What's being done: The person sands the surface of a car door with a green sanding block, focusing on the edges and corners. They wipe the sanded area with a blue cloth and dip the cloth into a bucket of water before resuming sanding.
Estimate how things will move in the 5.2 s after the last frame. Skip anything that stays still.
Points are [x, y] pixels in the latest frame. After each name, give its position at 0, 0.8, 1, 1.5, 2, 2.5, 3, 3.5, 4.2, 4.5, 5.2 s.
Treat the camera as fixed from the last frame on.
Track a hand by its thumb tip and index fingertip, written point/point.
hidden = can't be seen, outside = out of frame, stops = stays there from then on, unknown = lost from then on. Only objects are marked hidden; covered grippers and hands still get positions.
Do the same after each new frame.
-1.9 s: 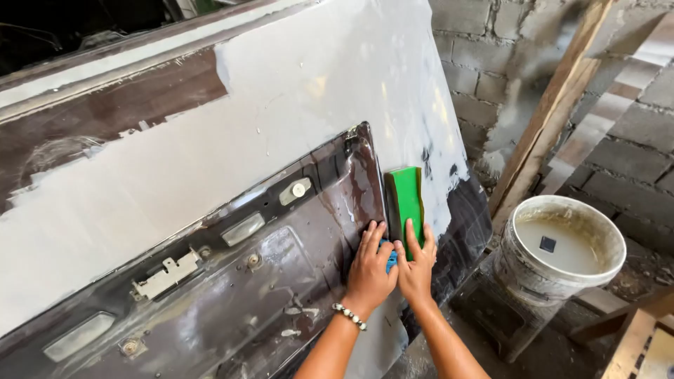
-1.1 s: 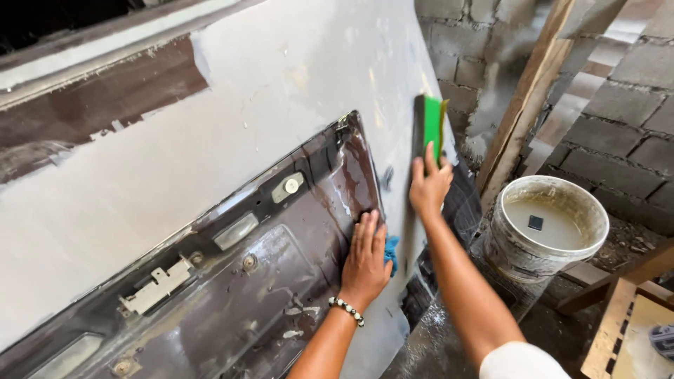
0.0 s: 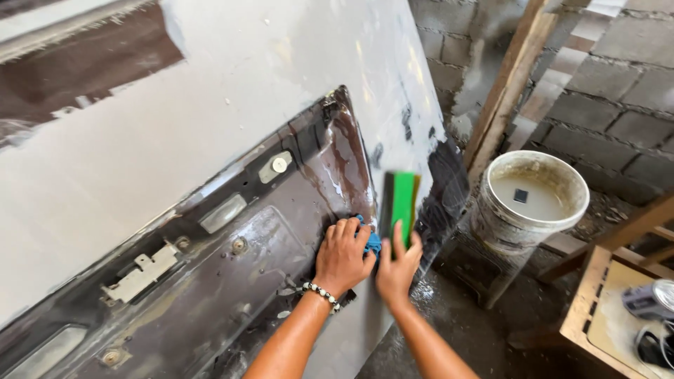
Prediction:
green sanding block: [400, 212] [438, 164] [394, 235] [402, 241] [412, 227] [439, 209] [435, 194] [453, 195] [399, 227] [418, 181] [403, 180]
left hand: [372, 251]/[367, 227] [374, 247]/[370, 226] [373, 247]/[369, 224] [375, 246]/[373, 226] [378, 246]/[377, 227] [379, 249]/[376, 228] [380, 248]/[378, 227] [381, 250]/[379, 228] [380, 245]/[377, 230] [377, 242]/[376, 227] [377, 238]/[376, 223]
right hand: [391, 234]/[406, 216] [418, 185]/[433, 172] [380, 258]/[396, 238] [387, 262]/[404, 243] [396, 250]/[411, 233] [421, 227]/[437, 214] [416, 214]/[433, 199] [432, 211]/[449, 201] [382, 258]/[397, 235] [398, 210]/[414, 191] [389, 207]/[404, 186]

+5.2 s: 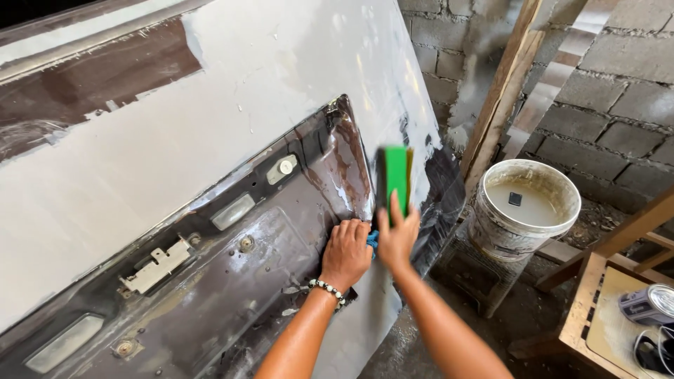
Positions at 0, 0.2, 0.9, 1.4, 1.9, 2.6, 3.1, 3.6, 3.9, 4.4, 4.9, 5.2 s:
green sanding block: [394, 185] [417, 150] [391, 192] [387, 163] [385, 162] [382, 93] [378, 83] [375, 76] [373, 102] [364, 96] [374, 119] [378, 134]
blue cloth: [372, 240] [374, 243] [374, 239] [376, 233] [380, 223] [386, 217] [389, 218] [388, 220] [387, 220] [384, 223] stops
left hand: [368, 242]/[366, 227] [368, 242]/[369, 230] [371, 242]/[369, 223] [373, 237]/[372, 220] [377, 226]/[379, 211] [379, 219]/[376, 206] [381, 221]/[380, 207] [381, 222]/[380, 207] [380, 222]/[379, 208] [378, 224]/[375, 211] stops
right hand: [381, 212]/[395, 192] [400, 177]/[414, 160] [379, 219]/[388, 197] [377, 194]/[386, 171] [378, 196]/[385, 174] [373, 132]/[381, 107] [371, 121]/[379, 96] [367, 113]/[375, 87] [366, 137]/[373, 113] [360, 129]/[366, 105] [369, 151]/[376, 129] [373, 170]/[380, 148]

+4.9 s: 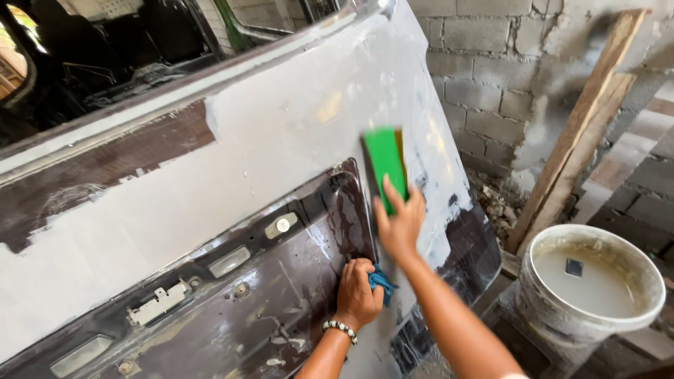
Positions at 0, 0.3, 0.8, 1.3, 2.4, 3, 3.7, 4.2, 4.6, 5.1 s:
green sanding block: [385, 171] [387, 187] [402, 205] [402, 221] [401, 257] [417, 241] [451, 225] [447, 222] [474, 239] [488, 232]
blue cloth: [380, 281] [377, 280] [378, 289] [371, 291] [374, 299] [381, 296] [383, 296] [383, 295] [401, 286] [403, 210]
left hand: [375, 279]/[372, 268] [370, 278]/[367, 266] [372, 292]/[369, 274] [364, 289]/[367, 277] [367, 289]/[370, 281] [374, 289]/[375, 282] [377, 287]/[378, 278] [377, 285]/[378, 276] [402, 294]/[401, 275] [399, 187]/[393, 194]
right hand: [377, 202]/[386, 180] [378, 223]/[387, 201] [387, 234]/[400, 214] [387, 252]/[402, 232] [384, 282]/[403, 261] [407, 272]/[420, 249] [429, 246]/[447, 231] [432, 243]/[449, 229] [468, 256]/[478, 241] [496, 252]/[494, 232]

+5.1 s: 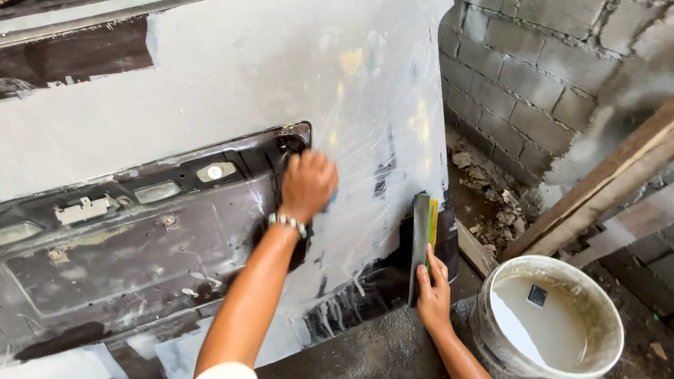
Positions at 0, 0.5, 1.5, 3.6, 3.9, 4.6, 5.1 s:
green sanding block: [423, 244] [460, 245] [531, 330] hidden hidden [588, 328] [568, 324]
blue cloth: [332, 196] [398, 237] [512, 306] outside [404, 40] [302, 151] [395, 105]
left hand: [336, 170]/[327, 175] [414, 122]/[409, 124] [509, 320]/[500, 295] outside [420, 71]/[428, 49] [324, 165]/[323, 133] [426, 123]/[432, 102]
right hand: [421, 267]/[430, 246] [456, 266]/[461, 246] [538, 327]/[525, 328] unknown

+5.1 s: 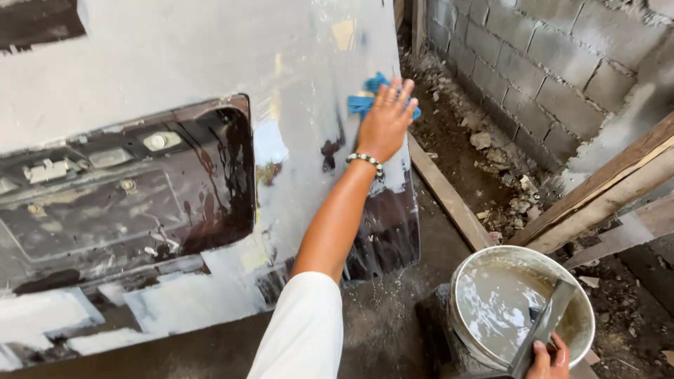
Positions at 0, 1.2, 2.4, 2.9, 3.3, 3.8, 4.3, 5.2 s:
green sanding block: [543, 326] [406, 194] [418, 251] [424, 269] [470, 308] [419, 316] [363, 339] [386, 314]
blue cloth: [379, 99] [362, 190] [288, 273] [334, 270] [432, 236] [302, 307] outside [225, 283]
left hand: [407, 117]/[414, 98] [376, 211]/[385, 191] [284, 281]/[308, 270] [344, 288]/[361, 272] [439, 256]/[446, 243] [298, 326]/[317, 308] outside [252, 277]/[232, 256]
right hand: [537, 342]/[549, 334] [394, 216]/[409, 198] [411, 270]/[422, 252] [418, 290]/[429, 268] [464, 328]/[476, 305] [418, 338]/[423, 312] [365, 359]/[367, 332] [384, 332]/[391, 313]

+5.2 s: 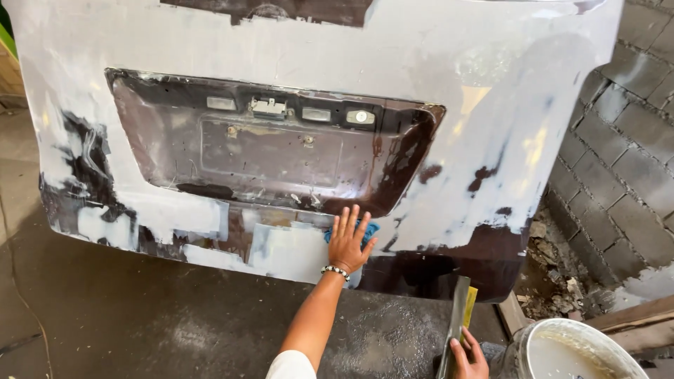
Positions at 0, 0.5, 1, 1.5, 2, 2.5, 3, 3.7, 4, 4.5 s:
green sanding block: [459, 324] [468, 267] [522, 188] [479, 49] outside [393, 13] [376, 78] [364, 58] [377, 49] [424, 10]
blue cloth: [352, 232] [419, 184] [448, 69] [293, 25] [292, 34] [335, 35] [341, 35] [348, 35] [351, 34] [345, 44]
left hand: [373, 236]/[369, 212] [431, 192]/[446, 183] [434, 68]/[457, 48] [287, 27]/[295, 1] [291, 44]/[302, 20] [336, 38]/[341, 6] [359, 46]/[365, 44] [344, 46]/[354, 36] [349, 44]/[365, 24] [344, 46]/[348, 12]
right hand: [454, 339]/[463, 326] [464, 284]/[473, 270] [502, 212]/[521, 199] [458, 89]/[480, 67] [397, 26]/[415, 1] [383, 41]/[397, 14] [359, 102]/[362, 98] [363, 141]/[361, 141] [374, 89]/[386, 64] [405, 36]/[417, 6]

